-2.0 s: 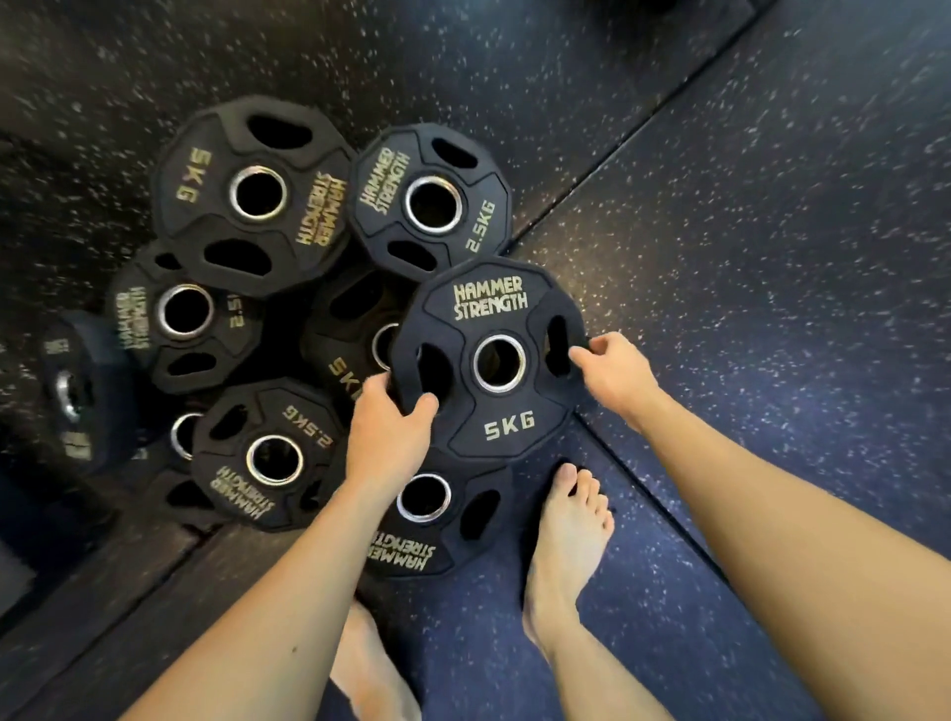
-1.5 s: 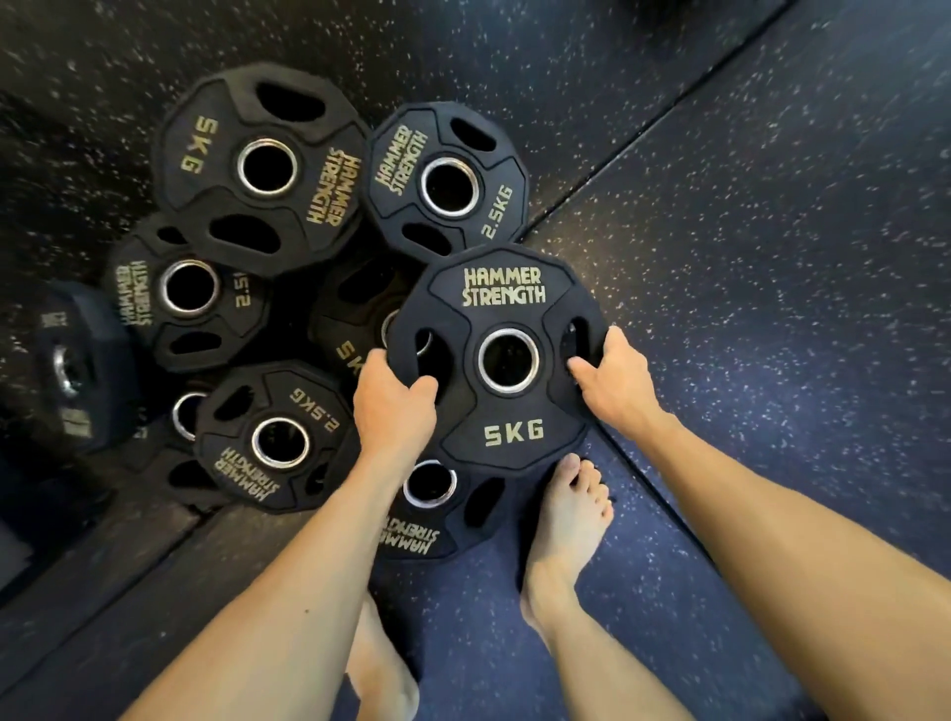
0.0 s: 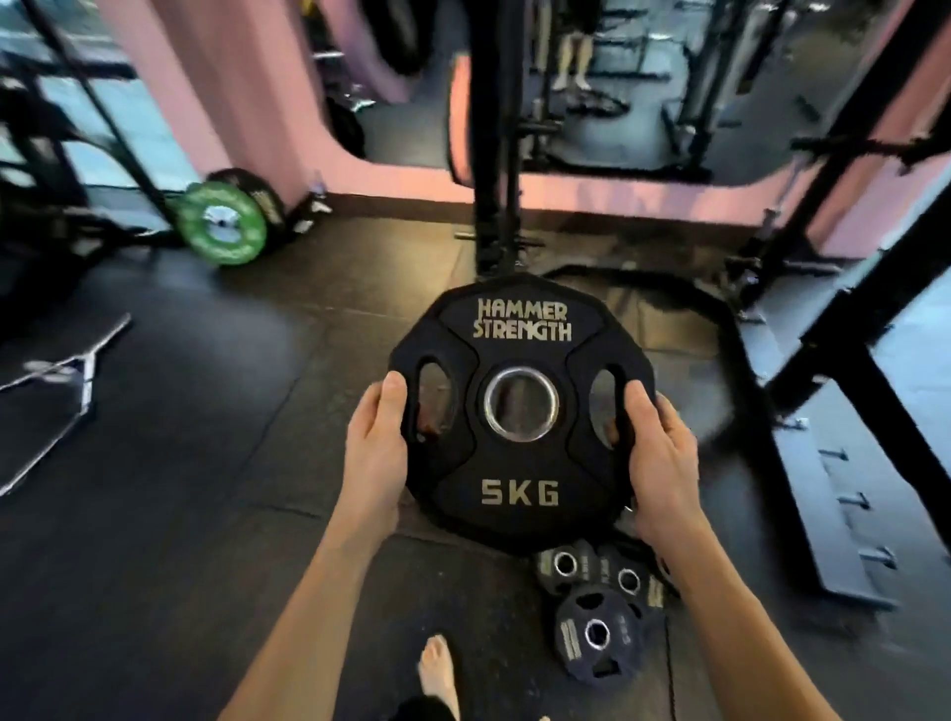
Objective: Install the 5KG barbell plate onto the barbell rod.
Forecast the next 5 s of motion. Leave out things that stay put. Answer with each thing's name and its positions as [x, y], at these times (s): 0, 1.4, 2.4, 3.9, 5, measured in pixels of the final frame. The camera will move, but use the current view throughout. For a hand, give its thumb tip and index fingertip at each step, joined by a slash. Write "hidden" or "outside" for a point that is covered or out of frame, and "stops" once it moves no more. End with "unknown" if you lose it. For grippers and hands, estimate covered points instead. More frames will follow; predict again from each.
black 5KG Hammer Strength plate: [520, 404] outside [123, 57] [374, 9] outside
left hand: [395, 372]/[428, 385] outside [64, 36]/[73, 47] outside outside
right hand: [625, 385]/[603, 382] [30, 136]/[37, 159] [150, 39]/[146, 50] outside outside

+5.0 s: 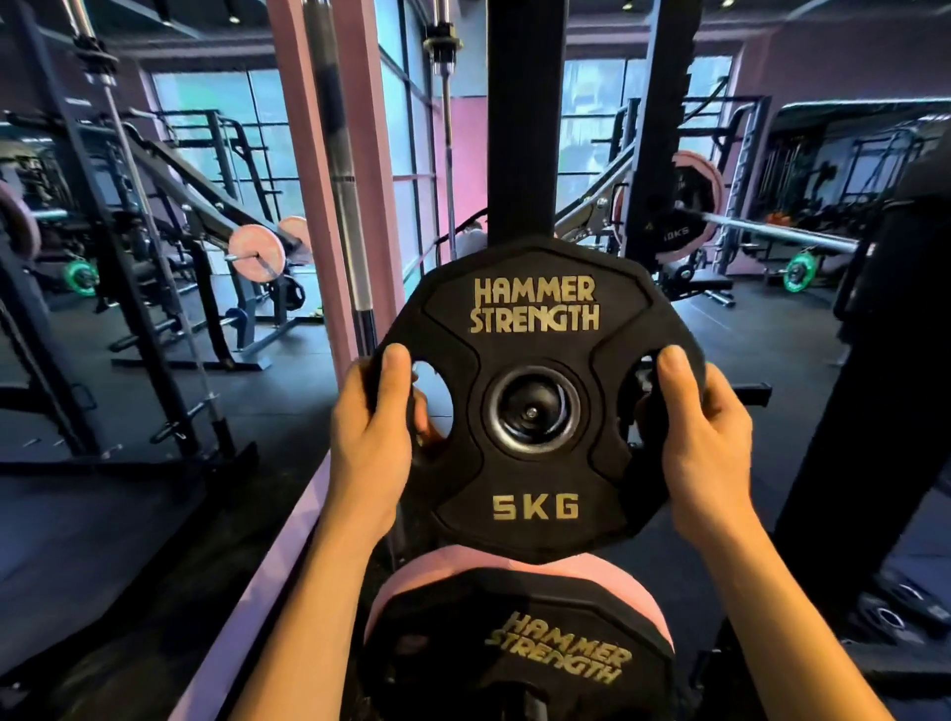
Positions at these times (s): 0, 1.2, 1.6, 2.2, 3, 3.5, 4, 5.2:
black 5KG Hammer Strength plate: [533, 409] [525, 331] [529, 324] [529, 324] hidden hidden hidden hidden
left hand: [396, 344]/[415, 375] [440, 274]/[450, 281] [434, 361]/[428, 345] outside outside unknown
right hand: [662, 352]/[644, 382] [602, 286]/[591, 311] [613, 364]/[608, 352] outside unknown

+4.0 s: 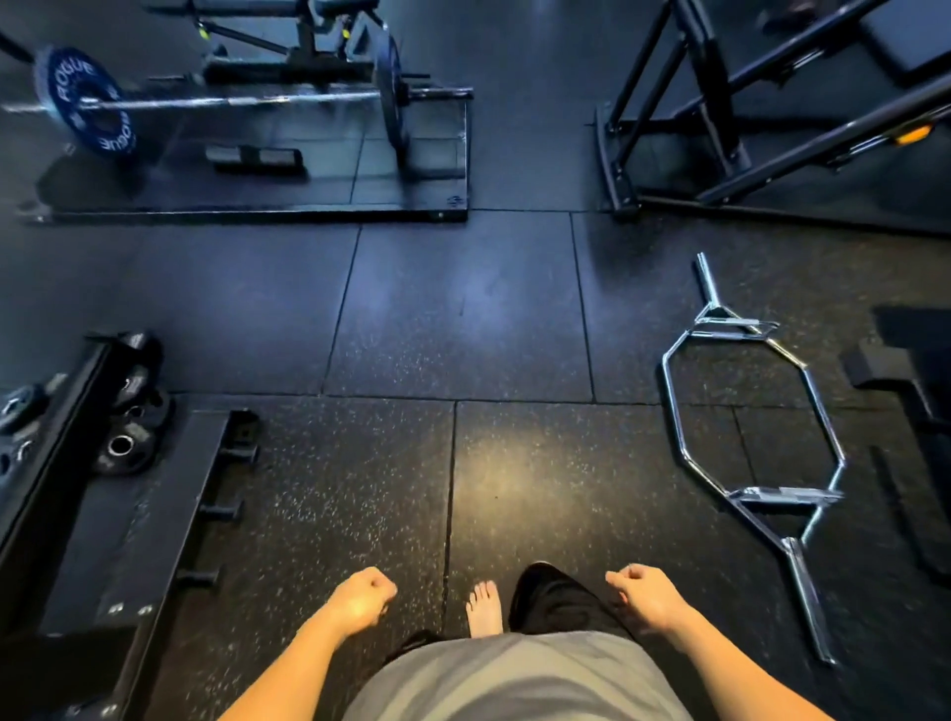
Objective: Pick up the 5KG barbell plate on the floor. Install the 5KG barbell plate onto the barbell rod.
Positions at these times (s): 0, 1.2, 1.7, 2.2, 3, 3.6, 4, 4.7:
black 5KG Hammer Strength plate: hidden [115, 348] [115, 348] [115, 348] [115, 348] [111, 347] [34, 323] outside
left hand: [384, 595]/[383, 603] [258, 274]/[257, 277] unknown
right hand: [609, 585]/[622, 600] [328, 186]/[335, 184] [200, 159]/[203, 152] [61, 172]/[64, 164] [109, 323]/[117, 320] [120, 333]/[119, 326] [50, 307]/[54, 310] outside

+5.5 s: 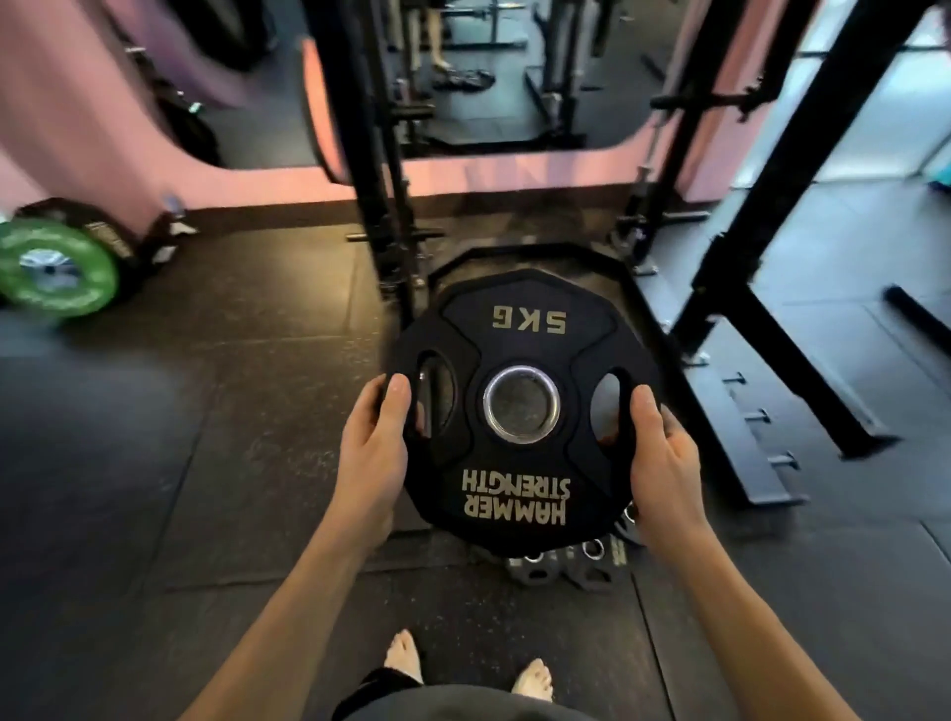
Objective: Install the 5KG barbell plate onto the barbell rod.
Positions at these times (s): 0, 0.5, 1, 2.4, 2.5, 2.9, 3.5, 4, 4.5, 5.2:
black 5KG Hammer Strength plate: [522, 404] [12, 484] outside outside outside outside outside outside outside outside
left hand: [391, 379]/[416, 391] outside outside outside outside outside outside outside outside outside
right hand: [623, 387]/[588, 396] [140, 404]/[158, 407] outside outside outside outside [8, 13]/[8, 33] outside/[85, 12] outside outside

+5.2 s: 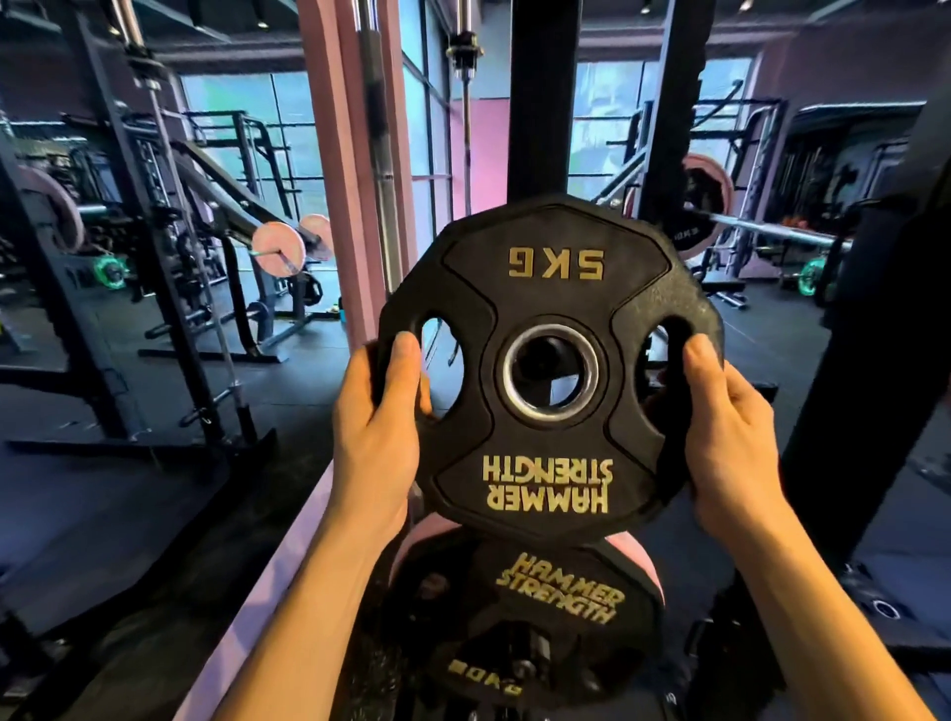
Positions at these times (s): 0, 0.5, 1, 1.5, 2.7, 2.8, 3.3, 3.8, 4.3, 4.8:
black 5KG Hammer Strength plate: [548, 373] [541, 364] [537, 325] [536, 309] hidden hidden hidden hidden hidden hidden
left hand: [410, 336]/[427, 348] [448, 302]/[451, 322] [461, 272]/[465, 271] [464, 267]/[467, 260] outside outside outside outside unknown
right hand: [692, 341]/[647, 371] [655, 303]/[627, 354] [619, 262]/[609, 308] [609, 254]/[595, 287] outside outside unknown

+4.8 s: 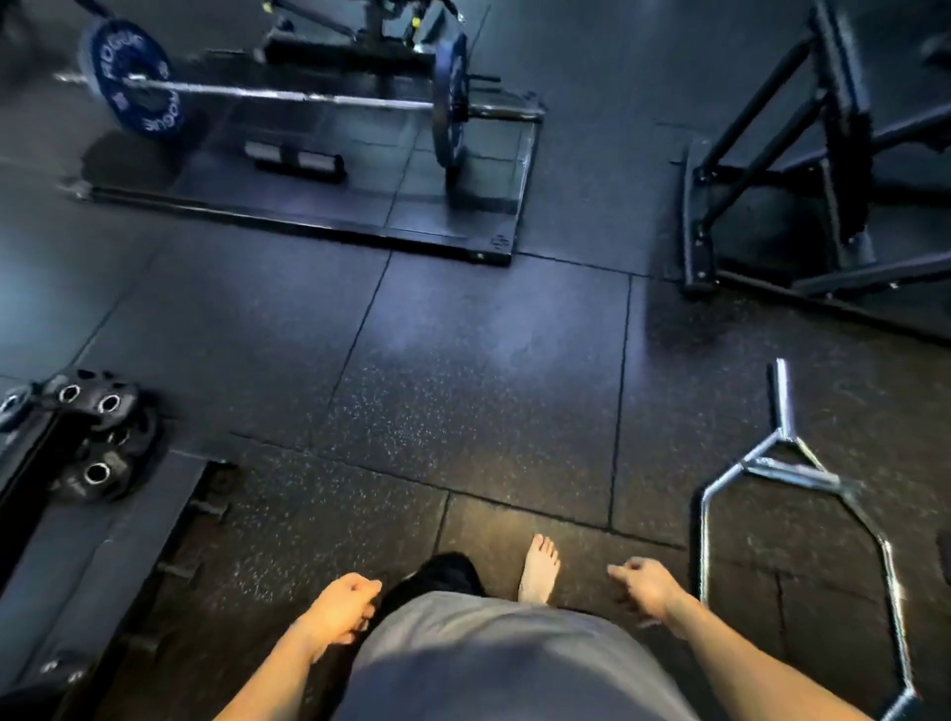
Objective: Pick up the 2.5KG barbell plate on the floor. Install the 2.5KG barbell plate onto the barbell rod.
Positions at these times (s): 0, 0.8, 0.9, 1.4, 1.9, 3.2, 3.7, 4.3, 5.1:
black 2.5KG Hammer Strength plate: [109, 403] [109, 403] [109, 403] [109, 403] [109, 403] [94, 400] outside outside outside
left hand: [374, 582]/[370, 597] [219, 316]/[226, 327] [192, 300]/[202, 313] [60, 302]/[74, 309] outside [90, 421]/[93, 429] outside outside outside
right hand: [607, 562]/[618, 576] [361, 231]/[367, 228] [327, 213]/[332, 207] [138, 190]/[142, 183] outside [105, 380]/[113, 378] outside outside outside

